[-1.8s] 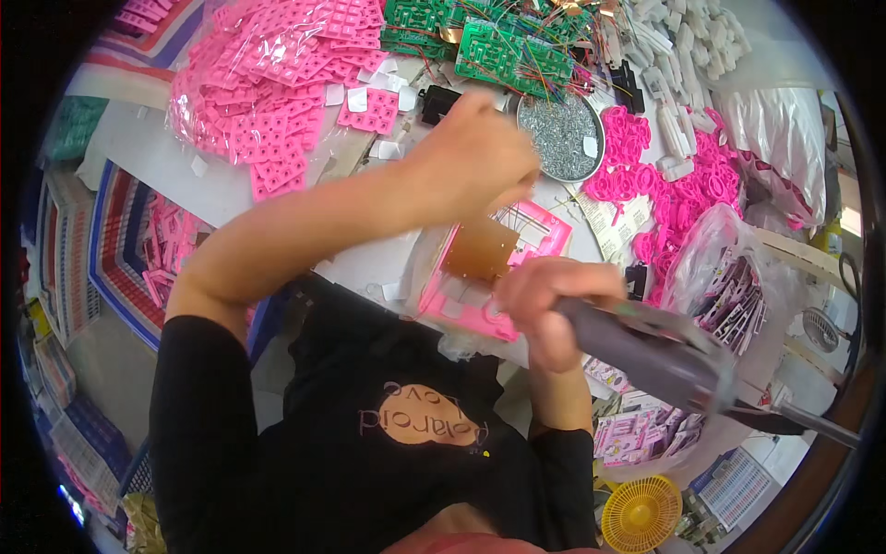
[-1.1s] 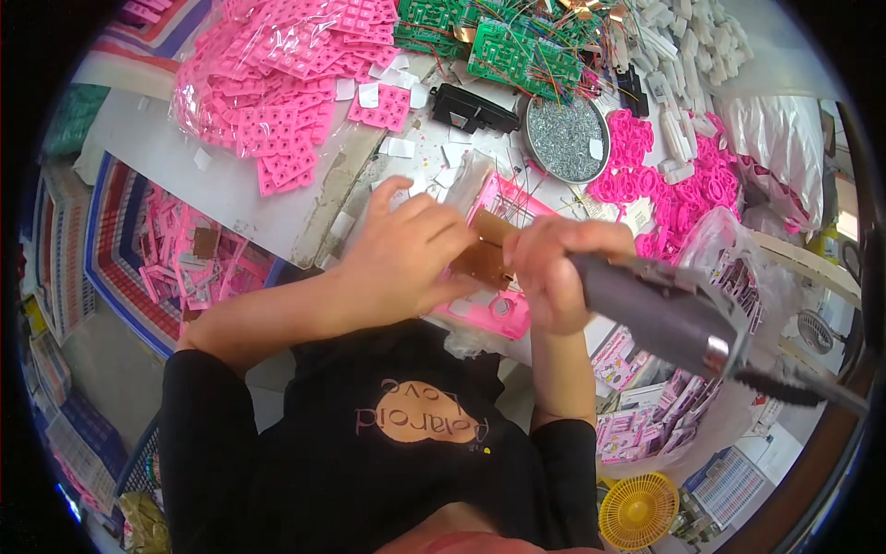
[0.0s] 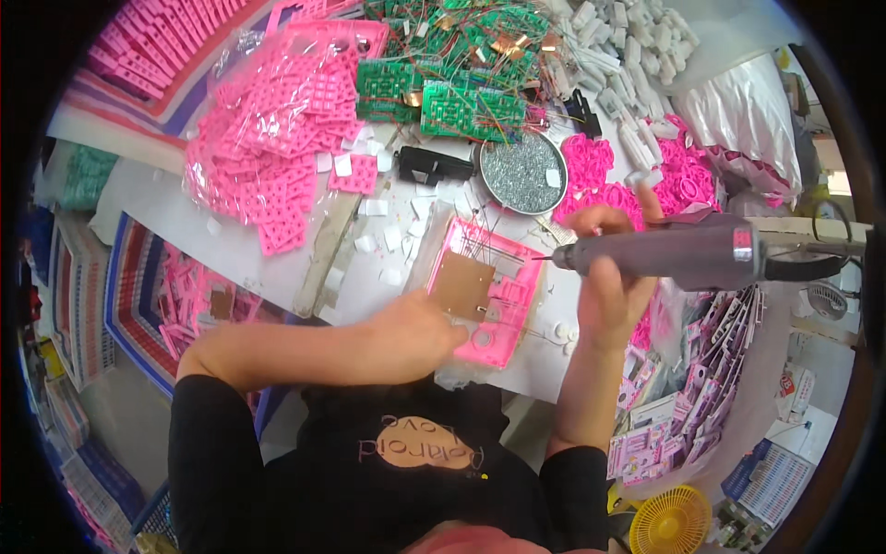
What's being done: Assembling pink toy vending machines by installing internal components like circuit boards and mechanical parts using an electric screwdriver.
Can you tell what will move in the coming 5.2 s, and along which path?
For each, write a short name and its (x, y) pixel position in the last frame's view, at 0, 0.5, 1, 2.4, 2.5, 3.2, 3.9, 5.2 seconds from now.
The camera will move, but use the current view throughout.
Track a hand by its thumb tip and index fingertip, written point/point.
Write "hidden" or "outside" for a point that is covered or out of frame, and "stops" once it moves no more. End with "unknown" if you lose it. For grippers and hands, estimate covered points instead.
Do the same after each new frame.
grey electric screwdriver: (662, 253) (738, 191) stops
left hand: (441, 353)/(436, 342) (433, 313)/(433, 300) (433, 318)/(433, 307) (444, 320)/(449, 316) (445, 320)/(449, 316) (434, 321)/(440, 311) (404, 357)/(413, 354) (449, 351)/(462, 337)
right hand: (598, 238)/(637, 190) (455, 309)/(451, 291) (456, 313)/(456, 304) (459, 327)/(466, 316) (458, 327)/(465, 316) (446, 339)/(449, 324) (452, 353)/(445, 325) (496, 355)/(504, 345)

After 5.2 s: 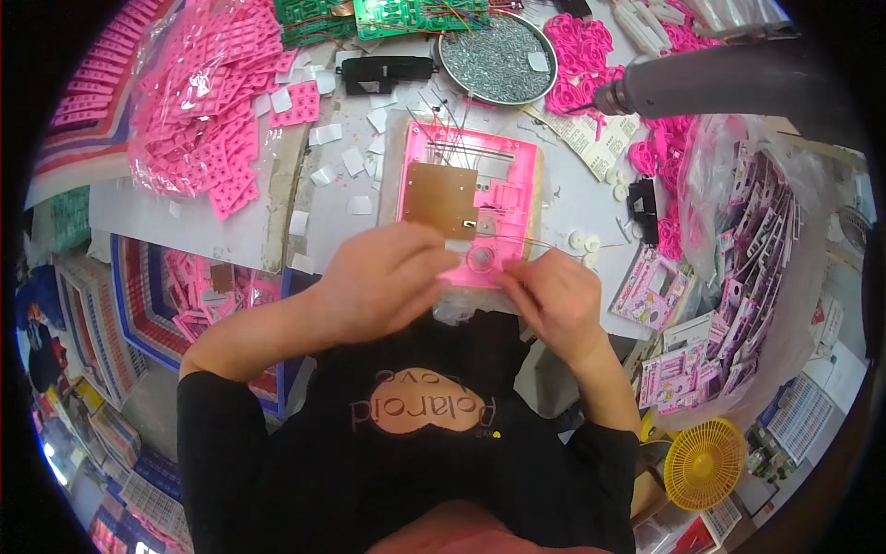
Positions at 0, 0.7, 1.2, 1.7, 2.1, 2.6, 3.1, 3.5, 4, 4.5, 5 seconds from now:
left hand: (441, 282)/(451, 263) (448, 303)/(476, 287) (456, 310)/(492, 288) (434, 176)/(431, 156) (464, 152)/(451, 130) (425, 204)/(430, 187) (432, 182)/(427, 169) (458, 153)/(458, 143) (463, 160)/(466, 149) (468, 187)/(468, 180) (470, 198)/(472, 187)
right hand: (500, 280)/(508, 267) (499, 304)/(496, 275) (501, 196)/(504, 174) (470, 159)/(483, 160) (475, 163)/(484, 161) (445, 138)/(453, 128) (452, 135)/(456, 134) (426, 262)/(409, 247) (507, 165)/(503, 154) (488, 225)/(495, 219) (500, 221)/(503, 210)

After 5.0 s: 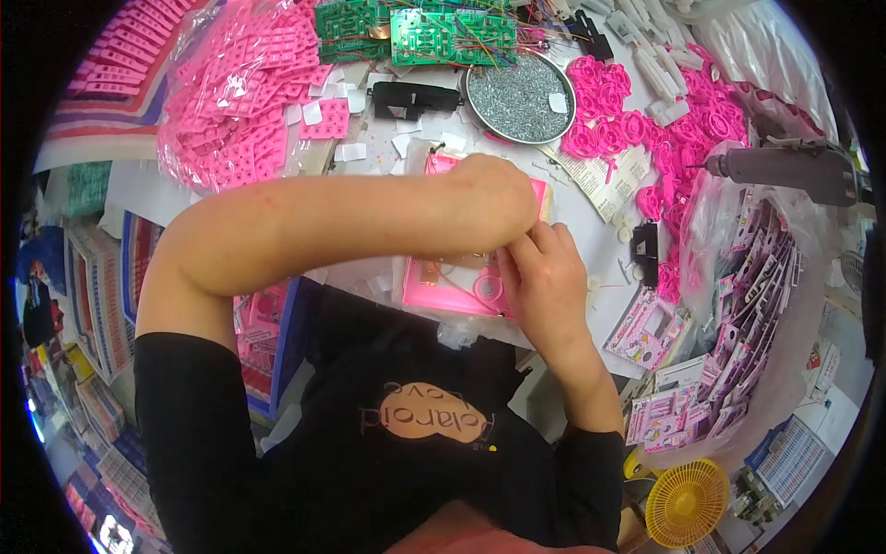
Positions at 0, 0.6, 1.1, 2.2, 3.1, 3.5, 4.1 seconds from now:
left hand: (482, 229)/(484, 219) (483, 199)/(484, 195) (486, 201)/(483, 197) (453, 158)/(446, 148) (474, 208)/(475, 199) (470, 213)/(475, 206) (458, 206)/(461, 199)
right hand: (508, 254)/(511, 244) (507, 233)/(505, 218) (507, 249)/(499, 234) (501, 241)/(497, 212) (495, 230)/(504, 207) (489, 240)/(494, 194) (651, 103)/(665, 75)

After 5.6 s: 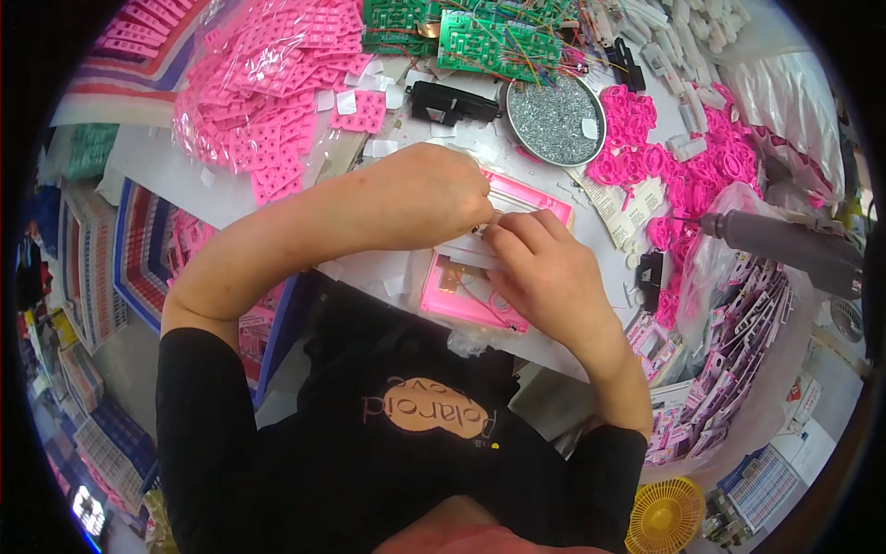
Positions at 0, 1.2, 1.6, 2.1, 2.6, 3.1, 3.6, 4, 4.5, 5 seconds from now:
grey electric screwdriver: (786, 247) (786, 247) (786, 247) (786, 247) (754, 155) (719, 389) (686, 378) (659, 332) (648, 354) (685, 264)
white plastic latch mechanism: (471, 251) (472, 258) (476, 255) (512, 250) (512, 250) (512, 250) (512, 250) (499, 245) (489, 245) (500, 248)
left hand: (465, 228)/(475, 217) (474, 234)/(464, 227) (482, 234)/(478, 226) (507, 175)/(500, 170) (561, 125)/(551, 119) (491, 296)/(495, 288) (484, 292)/(503, 268) (466, 275)/(484, 231) (477, 276)/(484, 236) (475, 273)/(485, 234)
right hand: (502, 274)/(491, 234) (508, 270)/(499, 240) (513, 276)/(503, 235) (667, 245)/(706, 210) (695, 126)/(695, 80) (620, 393)/(669, 331) (577, 363)/(618, 313) (562, 296)/(596, 251) (537, 298)/(561, 262) (533, 294)/(555, 181)

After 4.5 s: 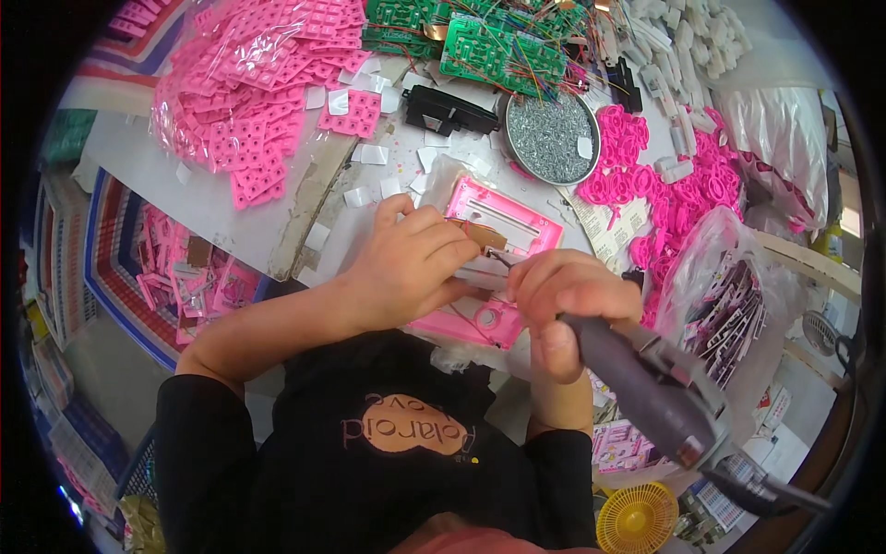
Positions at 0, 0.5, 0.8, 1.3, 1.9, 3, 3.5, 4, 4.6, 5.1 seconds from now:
grey electric screwdriver: (637, 381) (672, 292) (750, 195) (750, 195) (750, 195) (759, 256) (714, 370) (703, 282) (679, 260) (805, 263)
pink toy panel with brown circuit board: (483, 262) (483, 262) (483, 262) (483, 262) (483, 262) (483, 262) (483, 262) (483, 262) (483, 262) (428, 269)
white plastic latch mechanism: (485, 267) (494, 270) (503, 245) (513, 229) (503, 220) (519, 229) (519, 229) (528, 229) (523, 231) (428, 227)
left hand: (463, 293)/(474, 254) (461, 289)/(475, 252) (463, 281)/(472, 221) (461, 275)/(484, 214) (453, 270)/(484, 209) (545, 202)/(535, 188) (517, 295)/(518, 286) (506, 241)/(520, 222) (502, 241)/(517, 220) (398, 250)/(430, 203)
right hand: (538, 330)/(566, 297) (531, 323)/(559, 209) (516, 276)/(523, 238) (533, 240)/(548, 205) (524, 238)/(527, 212) (706, 224)/(753, 156) (636, 398)/(689, 305) (609, 224)/(656, 201) (569, 204)/(602, 188) (675, 197)/(660, 170)

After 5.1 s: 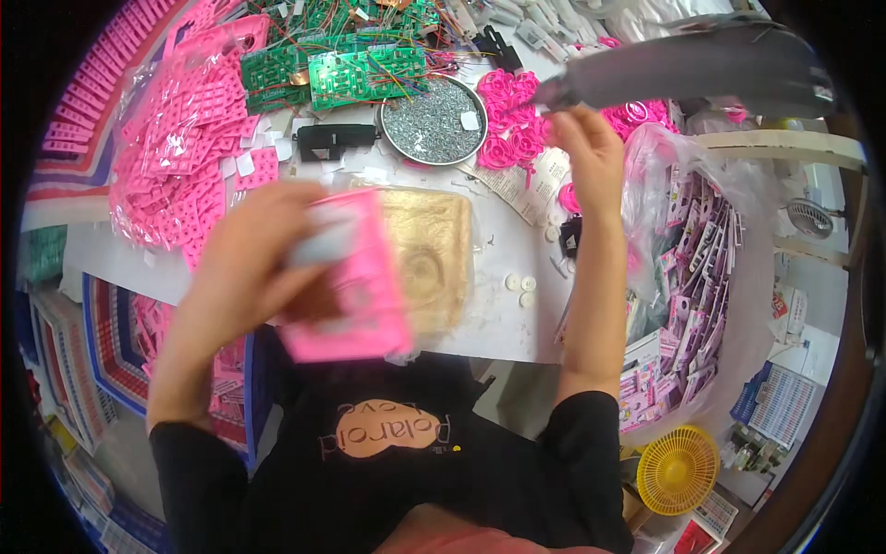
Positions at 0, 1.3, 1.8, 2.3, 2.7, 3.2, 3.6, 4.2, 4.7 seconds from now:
empty pink toy panel with keypad grid: (210, 17) (210, 17) (240, 8) (188, 5) (349, 222) (407, 250) (395, 250) (389, 249) (376, 252)
printed cartoon face card: hidden hidden hidden hidden (688, 243) (589, 304) (389, 263) (376, 265) (376, 274)
left hand: (309, 269)/(317, 221) (317, 146)/(342, 110) (219, 34)/(212, 37) unknown
right hand: (571, 127)/(549, 109) (437, 269)/(441, 249) (486, 309)/(490, 290) (665, 295)/(669, 289) (683, 256)/(689, 250) (583, 335)/(630, 290) (471, 256)/(532, 189) (407, 295)/(421, 228) (411, 312)/(408, 226)

